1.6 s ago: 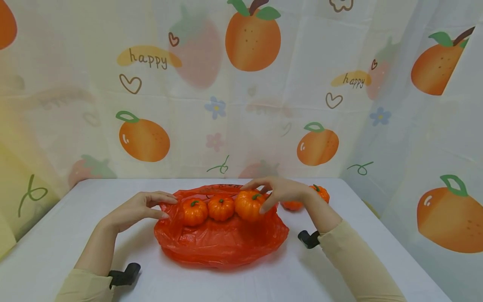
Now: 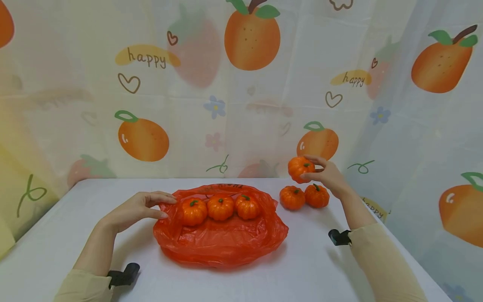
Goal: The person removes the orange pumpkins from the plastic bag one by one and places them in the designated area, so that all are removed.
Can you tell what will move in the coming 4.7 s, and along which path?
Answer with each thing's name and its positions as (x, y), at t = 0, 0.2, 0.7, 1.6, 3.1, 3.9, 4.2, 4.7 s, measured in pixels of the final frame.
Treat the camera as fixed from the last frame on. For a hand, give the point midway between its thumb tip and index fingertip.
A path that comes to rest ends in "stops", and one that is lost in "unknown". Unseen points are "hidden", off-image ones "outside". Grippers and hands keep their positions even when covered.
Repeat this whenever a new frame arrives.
small orange pumpkin: (301, 169) (309, 168) (327, 172) (341, 185) (339, 195) stops
right hand: (295, 165) (304, 164) (322, 166) (337, 180) (336, 190) (341, 182) (341, 175) (326, 158)

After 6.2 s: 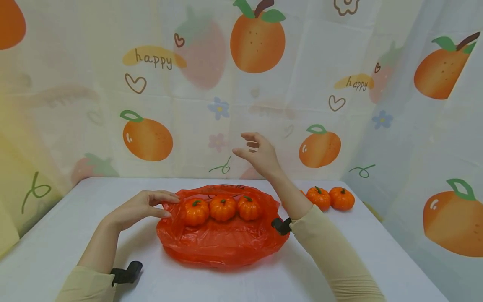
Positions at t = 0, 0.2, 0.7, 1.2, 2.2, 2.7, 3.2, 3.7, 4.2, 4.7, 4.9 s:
small orange pumpkin: (196, 212) (196, 212) (196, 212) (196, 212) (196, 212) (195, 211) (194, 211) (194, 209) (197, 206) (201, 202) (204, 198)
right hand: (231, 143) (219, 147) (197, 172) (186, 192) (184, 205) (185, 208) (185, 208) (186, 207) (188, 205) (193, 199) (197, 195)

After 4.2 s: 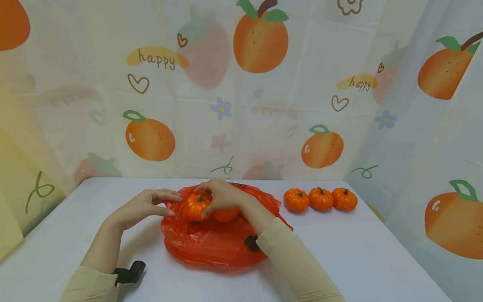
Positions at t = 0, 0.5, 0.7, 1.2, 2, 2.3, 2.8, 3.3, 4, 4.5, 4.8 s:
small orange pumpkin: (199, 206) (203, 202) (206, 198) (215, 186) (241, 179) (252, 179) (269, 182) (287, 190) (301, 203) (307, 216) (308, 220)
right hand: (191, 205) (196, 199) (199, 195) (208, 184) (234, 175) (245, 175) (262, 180) (279, 187) (293, 202) (300, 214) (300, 218)

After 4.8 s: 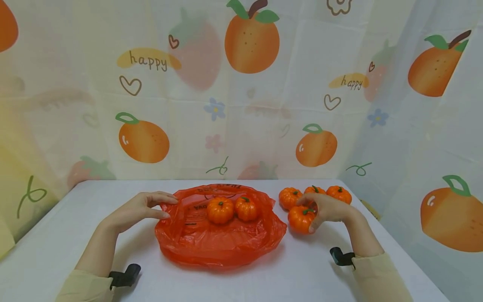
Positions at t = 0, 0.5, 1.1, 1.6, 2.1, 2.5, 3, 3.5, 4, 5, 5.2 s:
right hand: (295, 217) (296, 220) (296, 220) (296, 213) (291, 199) (282, 190) (265, 179) (246, 174) (228, 176) (208, 194) (208, 197)

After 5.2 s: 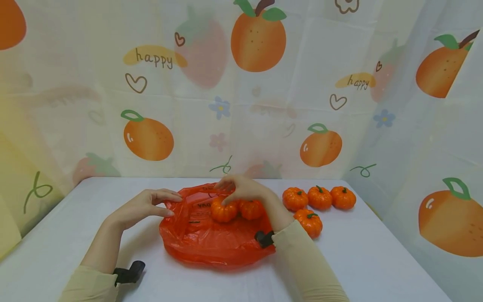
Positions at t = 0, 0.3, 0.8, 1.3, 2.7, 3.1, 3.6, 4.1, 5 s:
small orange pumpkin: (224, 209) (224, 209) (224, 209) (223, 209) (219, 208) (219, 203) (219, 197) (225, 190) (245, 183)
right hand: (212, 196) (212, 199) (212, 203) (213, 206) (210, 206) (210, 203) (211, 196) (216, 189) (235, 182)

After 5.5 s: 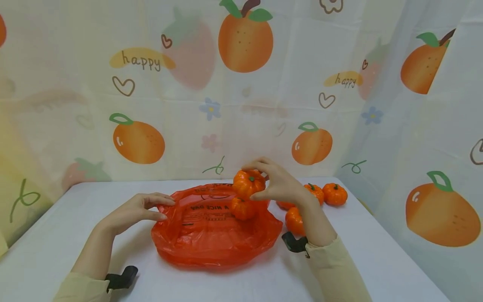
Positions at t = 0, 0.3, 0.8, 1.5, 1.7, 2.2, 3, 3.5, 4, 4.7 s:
small orange pumpkin: (249, 185) (257, 186) (274, 189) (297, 193) (306, 192) (317, 194) (328, 204) (328, 210) (327, 215) (326, 216)
right hand: (239, 184) (247, 185) (263, 189) (287, 191) (295, 191) (307, 192) (316, 201) (316, 207) (315, 211) (314, 213)

